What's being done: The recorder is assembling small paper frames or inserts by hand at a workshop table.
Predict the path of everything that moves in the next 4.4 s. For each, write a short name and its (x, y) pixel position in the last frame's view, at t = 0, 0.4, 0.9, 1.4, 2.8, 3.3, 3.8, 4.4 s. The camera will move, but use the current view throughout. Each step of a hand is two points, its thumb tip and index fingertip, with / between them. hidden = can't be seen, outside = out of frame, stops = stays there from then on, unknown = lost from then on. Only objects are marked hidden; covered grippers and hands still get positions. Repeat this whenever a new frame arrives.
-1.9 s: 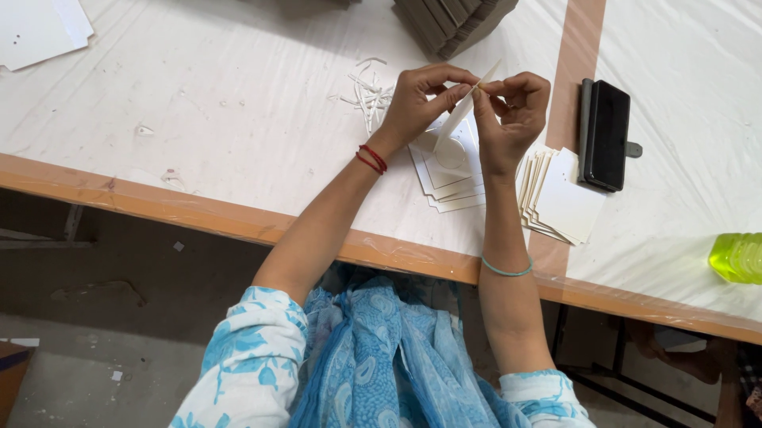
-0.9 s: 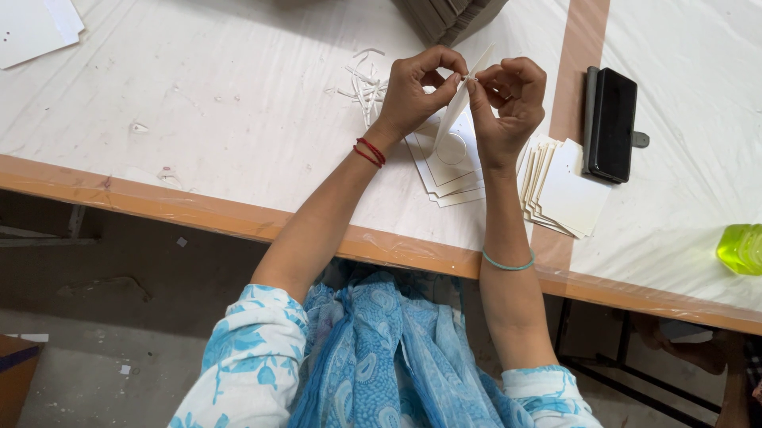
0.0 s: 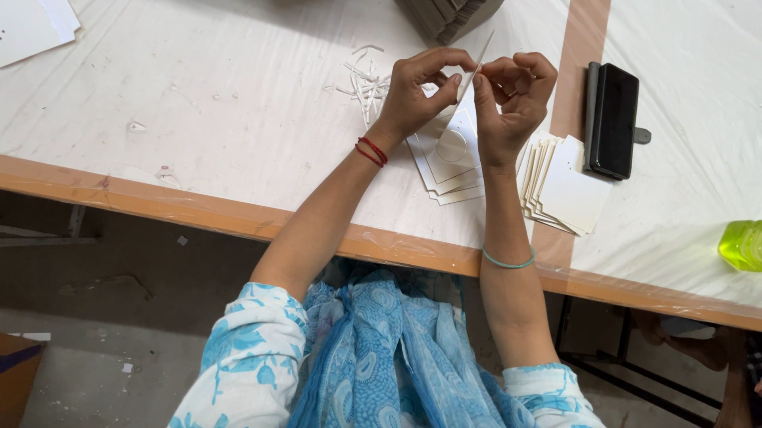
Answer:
cream paper card with gold border: (466, 92) (469, 53) (483, 68) (572, 184) (560, 193) stops
cream paper card with gold border: (451, 150) (451, 150) (451, 150) (451, 150) (451, 150) (451, 134) (475, 137) outside
left hand: (459, 79)/(472, 65) (457, 85)/(481, 58) (474, 81)/(511, 63) (478, 96)/(518, 93) (471, 95)/(483, 96) (455, 74)/(471, 72) (476, 115)/(496, 84) outside
right hand: (478, 74)/(515, 59) (472, 89)/(527, 57) (521, 71)/(563, 51) (609, 153)/(631, 125) (461, 163)/(491, 135) (431, 176)/(493, 133) (483, 155)/(509, 144) (402, 85)/(406, 68)

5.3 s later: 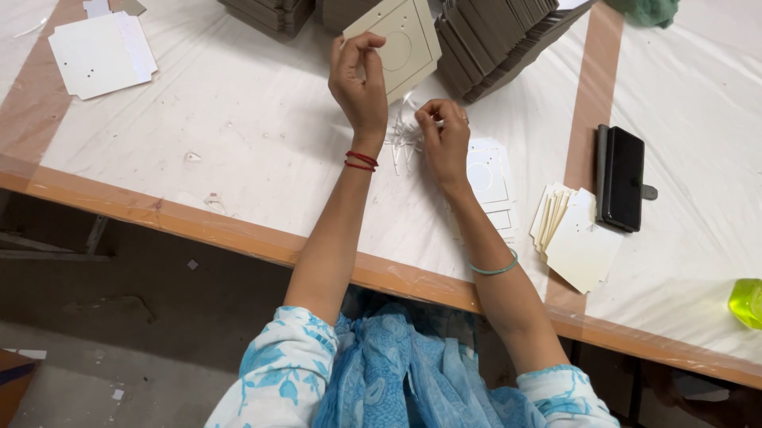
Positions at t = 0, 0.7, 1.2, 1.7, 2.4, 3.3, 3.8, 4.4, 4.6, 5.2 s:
cream paper card with gold border: (394, 51) (453, 90) (454, 96) (454, 96) (455, 101) (456, 102) stops
short white string: (413, 105) (448, 102) (452, 97) (456, 91) hidden hidden hidden hidden hidden hidden
left hand: (368, 49)/(381, 44) (448, 79)/(448, 80) (453, 81)/(450, 83) (457, 84)/(451, 85) (459, 88)/(453, 89) (461, 100)/(456, 97) (461, 93)/(457, 90) (464, 103)/(459, 100) stops
right hand: (416, 114)/(419, 117) (456, 108)/(453, 102) (454, 111)/(450, 96) (452, 107)/(453, 102) (455, 105)/(478, 98) (455, 104)/(493, 91) (457, 102)/(492, 87) (463, 102)/(496, 93) stops

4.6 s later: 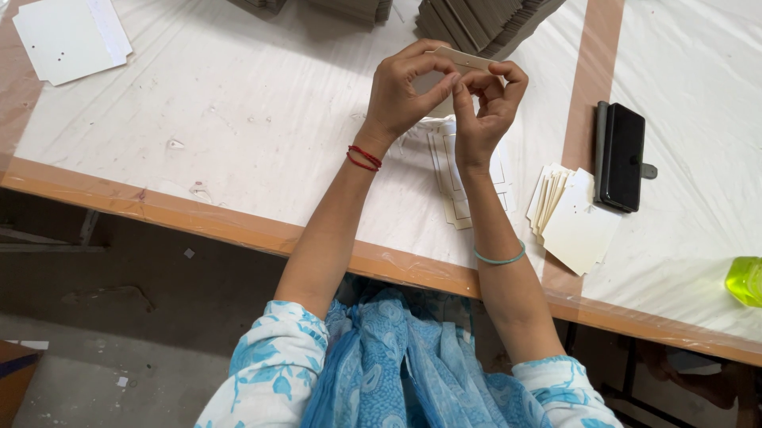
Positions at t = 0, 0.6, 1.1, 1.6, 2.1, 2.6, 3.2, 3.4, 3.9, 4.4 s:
cream paper card with gold border: (455, 81) (454, 81) (455, 79) (453, 78) (456, 80) (461, 81) stops
left hand: (457, 79)/(452, 77) (455, 76)/(451, 76) (454, 74)/(450, 75) (455, 73)/(452, 72) (456, 91)/(461, 81) (464, 93)/(465, 82) (471, 95)/(469, 85) (471, 98)/(468, 87) (472, 100)/(465, 90) (467, 82)/(463, 73)
right hand: (457, 81)/(491, 69) (456, 81)/(490, 71) (454, 81)/(491, 73) (456, 81)/(490, 70) (471, 87)/(499, 59) (470, 88)/(497, 55) (475, 88)/(507, 57) (476, 92)/(508, 58) (478, 97)/(505, 58) (461, 94)/(474, 86)

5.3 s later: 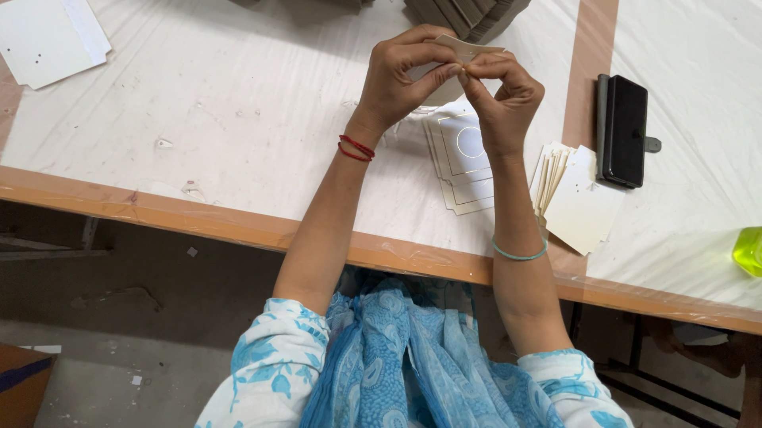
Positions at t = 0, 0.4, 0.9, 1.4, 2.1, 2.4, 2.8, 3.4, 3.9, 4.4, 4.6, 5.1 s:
cream paper card with gold border: (456, 71) (469, 76) (482, 88) (481, 87) (481, 81) (474, 84) (458, 96) (442, 106) (440, 111) (452, 111) stops
short white string: (462, 68) (480, 65) (501, 67) (499, 68) (498, 67) (496, 62) (477, 66) (457, 72) hidden hidden hidden hidden
left hand: (459, 69)/(457, 61) (471, 64)/(466, 40) (481, 80)/(485, 55) (482, 84)/(489, 60) (483, 84)/(490, 65) (460, 70)/(489, 61) (461, 69)/(469, 52) (459, 68)/(438, 61) (461, 71)/(442, 65) (464, 80)/(463, 62) (464, 80)/(462, 69) (467, 83)/(469, 70)
right hand: (458, 73)/(468, 74) (482, 68)/(512, 70) (503, 75)/(532, 77) (500, 75)/(527, 80) (499, 77)/(529, 79) (495, 67)/(532, 74) (475, 69)/(520, 63) (455, 78)/(498, 62) (457, 76)/(502, 57) (467, 74)/(522, 50) (465, 76)/(518, 52) (471, 74)/(534, 48)

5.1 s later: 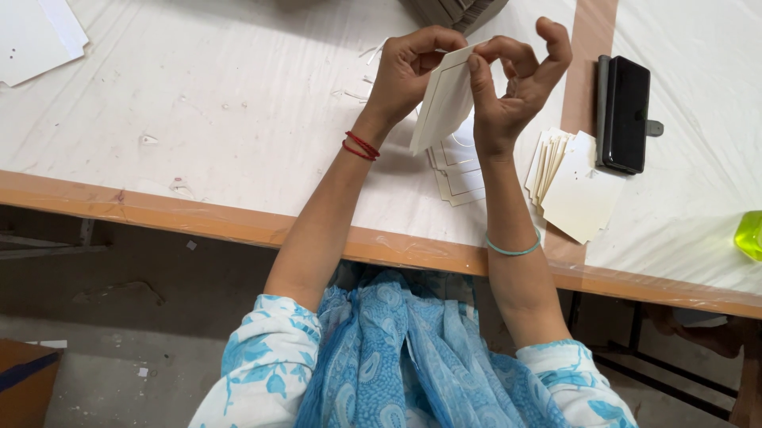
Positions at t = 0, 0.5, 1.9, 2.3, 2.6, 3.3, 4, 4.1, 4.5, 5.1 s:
cream paper card with gold border: (446, 100) (453, 97) (489, 51) (589, 191) (583, 198) (577, 196) stops
cream paper card with gold border: (461, 143) (461, 143) (461, 143) (461, 143) (461, 143) (461, 143) (465, 135) (465, 136) (470, 130) (326, 32)
short white string: hidden hidden (471, 19) (599, 163) hidden hidden hidden hidden hidden hidden
left hand: (464, 67)/(466, 52) (459, 62)/(471, 45) (452, 48)/outside (439, 34)/outside (433, 40)/(431, 10) (424, 35)/(426, 14) (424, 34)/(433, 18) (424, 34)/(433, 17) (440, 37)/(449, 21) (278, 1)/outside
right hand: (468, 57)/(535, 28) (487, 51)/(554, 31) (511, 50)/(532, 17) (610, 192)/(659, 176) (584, 197)/(622, 196) (452, 159)/(519, 126) (453, 160)/(513, 127) (453, 159)/(513, 127) (502, 133)/(528, 118) (425, 81)/(423, 67)

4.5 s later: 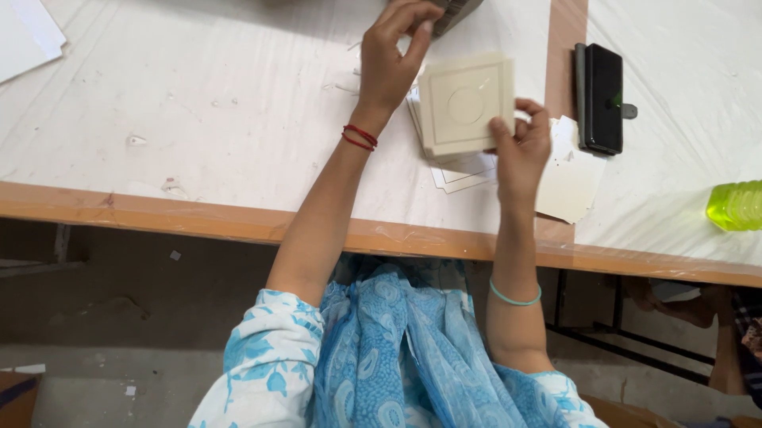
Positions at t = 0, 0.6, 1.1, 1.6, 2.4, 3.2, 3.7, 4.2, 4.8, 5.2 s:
cream paper card with gold border: (466, 106) (322, 21) (347, 21) (427, 47) (426, 47) (426, 51) (422, 48) (427, 48) (428, 49) (434, 53)
short white string: hidden (397, 70) (419, 36) (422, 27) (426, 41) (431, 41) (432, 37) (433, 32) hidden hidden
left hand: (426, 28)/(434, 12) outside outside (424, 32)/(424, 33) (419, 26)/(419, 27) (431, 40)/(430, 38) (429, 33)/(427, 33) (425, 29)/(431, 34) (432, 34)/(433, 34) (438, 43)/(440, 39)
right hand: (488, 120)/(511, 105) (413, 73)/(410, 59) (425, 55)/(426, 55) (431, 45)/(441, 42) (423, 48)/(424, 41) (429, 41)/(464, 23) (428, 47)/(462, 19) (431, 37)/(470, 16) (431, 37)/(469, 17) (447, 41)/(477, 22)

